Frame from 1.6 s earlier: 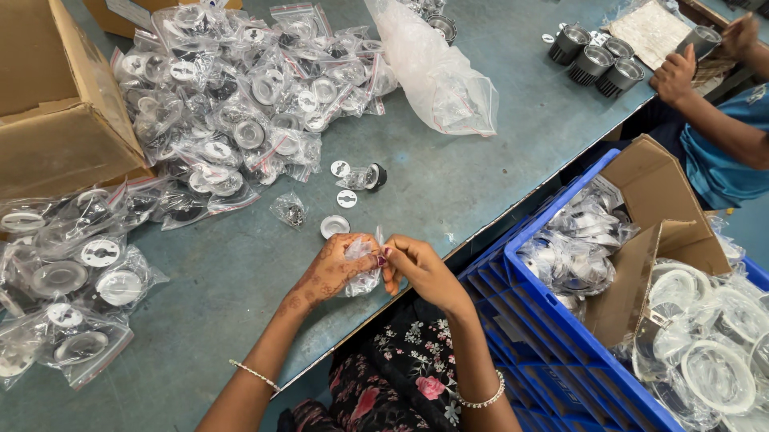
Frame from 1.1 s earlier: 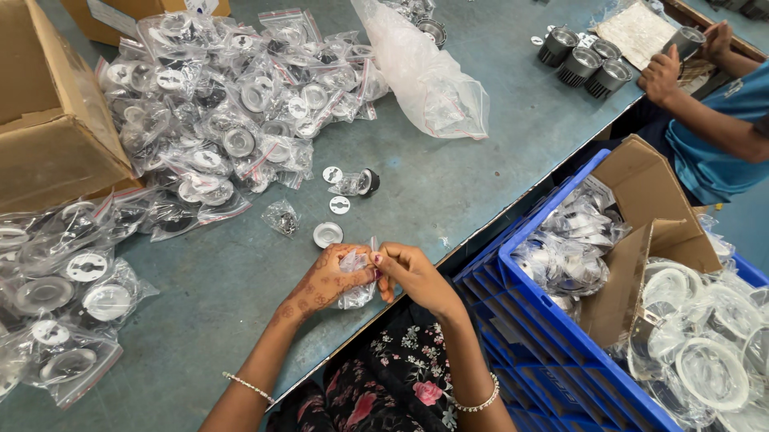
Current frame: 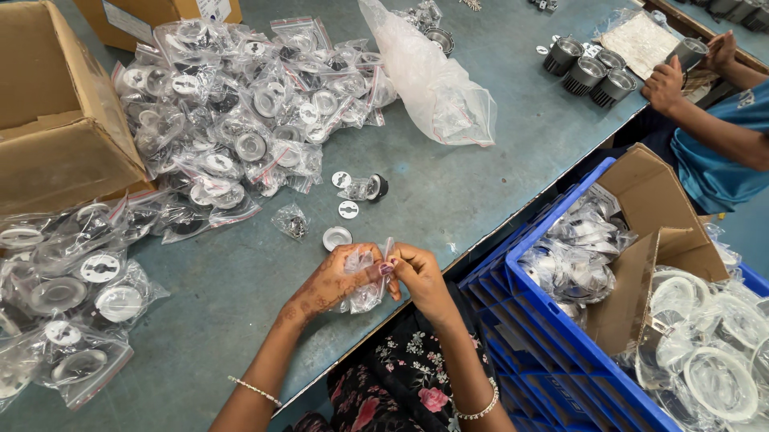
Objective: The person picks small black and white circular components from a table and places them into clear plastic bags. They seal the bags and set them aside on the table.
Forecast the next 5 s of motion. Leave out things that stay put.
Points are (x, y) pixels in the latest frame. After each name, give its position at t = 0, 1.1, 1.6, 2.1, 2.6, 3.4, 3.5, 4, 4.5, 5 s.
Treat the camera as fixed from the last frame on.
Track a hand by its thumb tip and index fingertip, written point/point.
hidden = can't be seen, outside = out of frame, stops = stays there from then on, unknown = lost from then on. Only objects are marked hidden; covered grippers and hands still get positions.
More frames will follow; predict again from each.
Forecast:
crumpled bunch of empty plastic bags: (357, 264) (351, 259) (329, 248) (333, 252) (309, 240) (310, 242) (312, 242) (316, 234) (304, 229) (306, 229)
clear zip bag of lamp parts: (374, 278) (372, 277) (354, 262) (362, 267) (347, 254) (366, 251) (371, 247) (394, 222) (368, 203) (374, 175)
black and white lens cup: hidden hidden (355, 262) (364, 265) (349, 252) (369, 248) (372, 243) (382, 223) (375, 209) (380, 209)
left hand: (384, 267)/(377, 275) (374, 267)/(369, 269) (353, 257)/(349, 255) (357, 260)/(344, 254) (337, 241)/(339, 230) (340, 232)/(341, 223) (343, 232)/(343, 223) (335, 226)/(334, 216) (322, 224)/(320, 217) (326, 225)/(321, 220)
right hand: (391, 257)/(389, 276) (397, 256)/(401, 278) (399, 257)/(402, 277) (386, 262)/(397, 271) (395, 247)/(379, 243) (391, 260)/(370, 260) (398, 253)/(382, 253) (425, 211)/(418, 224) (390, 183)/(386, 180) (398, 156)/(399, 154)

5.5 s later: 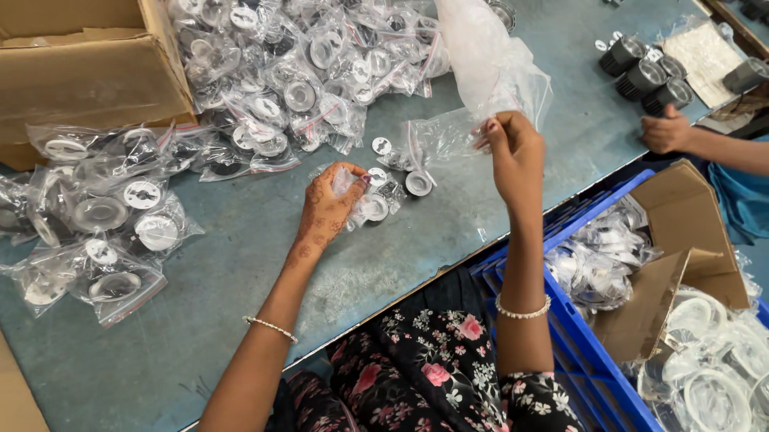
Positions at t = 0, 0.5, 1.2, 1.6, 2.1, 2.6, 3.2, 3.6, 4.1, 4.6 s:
crumpled bunch of empty plastic bags: (345, 185) (307, 168) (324, 178) (320, 179) (379, 214) (373, 208) (381, 215) (388, 215) stops
clear zip bag of lamp parts: hidden hidden (384, 79) (403, 47) (417, 234) (412, 224) (416, 223) (411, 229) (411, 224) (408, 222)
black lens cup: hidden hidden hidden hidden (412, 239) (410, 228) (417, 224) hidden hidden hidden
left hand: (370, 179)/(366, 174) (310, 150)/(314, 146) (341, 164)/(344, 150) (343, 156)/(338, 160) (403, 224)/(398, 214) (403, 218)/(396, 213) (404, 227)/(400, 222) (411, 224)/(413, 219) (409, 229)/(414, 227) (403, 223)/(406, 221)
right hand: (493, 118)/(484, 126) (380, 116)/(378, 92) (379, 90)/(373, 60) (404, 37)/(405, 31) (423, 220)/(424, 208) (424, 212)/(421, 208) (416, 201)/(417, 184) (418, 216)/(416, 229) (427, 216)/(417, 235) (424, 215)/(413, 232)

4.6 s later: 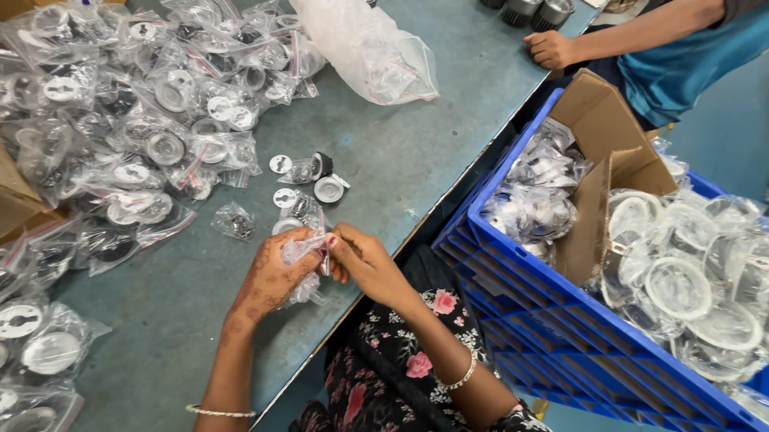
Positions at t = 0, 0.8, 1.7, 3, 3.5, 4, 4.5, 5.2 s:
crumpled bunch of empty plastic bags: (300, 256) (299, 261) (248, 244) (224, 233) (237, 233) (219, 233) (164, 233) (237, 261)
clear zip bag of lamp parts: (322, 250) (326, 256) (305, 241) (364, 149) (326, 135) (231, 215) hidden hidden
clear zip bag of lamp parts: hidden hidden hidden hidden hidden hidden (205, 169) (306, 263)
black lens cup: hidden hidden (308, 241) (361, 154) (266, 127) stops
small white slotted disc: hidden hidden hidden (378, 140) (353, 148) (318, 159) stops
left hand: (319, 253)/(323, 248) (317, 258)/(326, 248) (273, 232)/(272, 232) (230, 211)/(240, 210) (245, 211)/(254, 215) (221, 211)/(228, 190) (160, 217)/(139, 214) (246, 242)/(260, 229)
right hand: (332, 239)/(331, 259) (336, 246)/(335, 265) (330, 245)/(309, 243) (396, 125)/(389, 128) (347, 96)/(344, 97) (251, 206)/(245, 211) (188, 163)/(173, 162) (292, 229)/(285, 226)

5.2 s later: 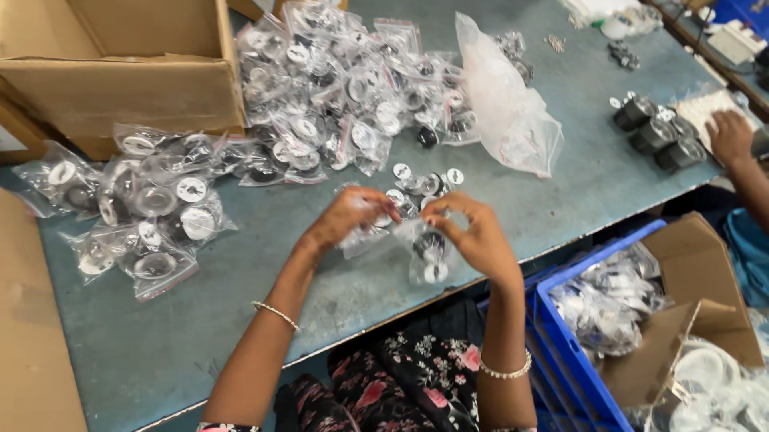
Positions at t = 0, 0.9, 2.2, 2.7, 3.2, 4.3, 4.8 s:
crumpled bunch of empty plastic bags: (363, 226) (398, 246) (405, 252) (406, 252) (411, 257) (404, 253) (409, 263)
clear zip bag of lamp parts: (429, 251) (411, 260) (416, 272) (422, 265) (419, 275) (415, 272) (413, 283)
left hand: (379, 215)/(391, 211) (422, 255)/(421, 251) (424, 266)/(425, 259) (424, 256)/(426, 252) (427, 266)/(422, 261) (422, 261)/(419, 258) (423, 276)/(426, 270)
right hand: (433, 221)/(428, 215) (429, 249)/(421, 257) (433, 249)/(427, 267) (439, 249)/(425, 266) (440, 249)/(429, 266) (441, 244)/(422, 272) (433, 256)/(414, 271)

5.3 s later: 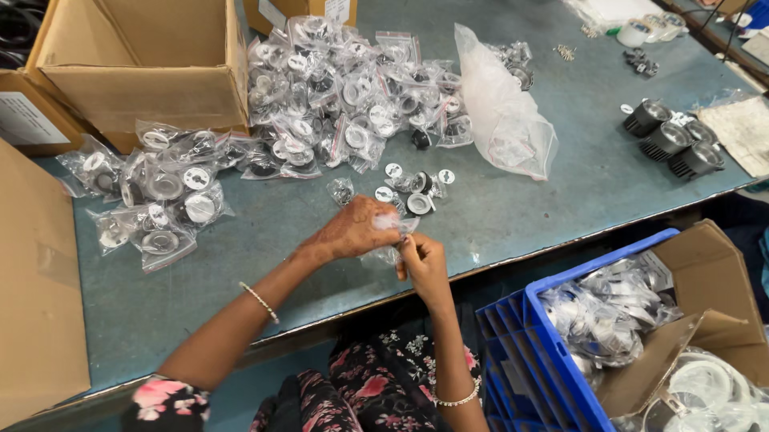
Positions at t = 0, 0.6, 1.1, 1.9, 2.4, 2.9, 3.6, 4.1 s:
crumpled bunch of empty plastic bags: (383, 227) (432, 160) (356, 183) (298, 189) (308, 192) (310, 195) (312, 198) (319, 200)
clear zip bag of lamp parts: (398, 240) (450, 191) (473, 188) (449, 148) (436, 146) (452, 137) (431, 152) (421, 160)
black and white lens cup: hidden (457, 184) (470, 190) (446, 172) (441, 166) stops
left hand: (390, 230)/(382, 226) (451, 167)/(437, 162) (369, 165)/(371, 175) (309, 170)/(313, 173) (316, 172)/(320, 172) (318, 171)/(319, 172) (323, 174)/(326, 176) (327, 178)/(330, 174)
right hand: (407, 238)/(399, 257) (463, 209)/(447, 214) (505, 168)/(494, 175) (470, 115)/(477, 125) (473, 108)/(475, 118) (473, 112)/(474, 122) (440, 158)/(437, 158) (432, 156)/(432, 150)

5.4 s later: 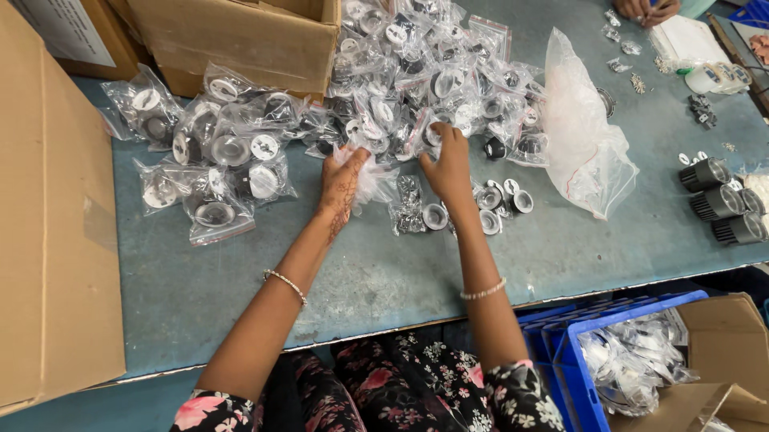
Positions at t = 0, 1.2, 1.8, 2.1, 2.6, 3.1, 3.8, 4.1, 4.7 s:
crumpled bunch of empty plastic bags: (364, 175) (415, 263) (422, 278) (420, 273) (418, 259) (414, 239) (406, 227) (403, 224) (386, 197)
clear zip bag of lamp parts: (423, 136) (455, 271) (464, 266) (456, 272) (441, 270) (475, 229) (506, 197) (437, 184) hidden
black lens cup: hidden (451, 276) (453, 275) (454, 274) (442, 267) (466, 228) (439, 201) stops
left hand: (366, 152)/(370, 151) (442, 264)/(446, 258) (448, 255)/(458, 260) (452, 273)/(452, 245) (439, 256)/(443, 241) (438, 222)/(431, 224) (424, 206)/(424, 201) (412, 185)/(423, 177) (395, 181)/(395, 164)
right hand: (424, 153)/(431, 128) (481, 270)/(482, 273) (478, 273)/(464, 286) (466, 279)/(465, 295) (466, 270)/(444, 255) (519, 237)/(502, 233) (538, 176)/(540, 179) (462, 195)/(458, 182) (455, 134)/(459, 131)

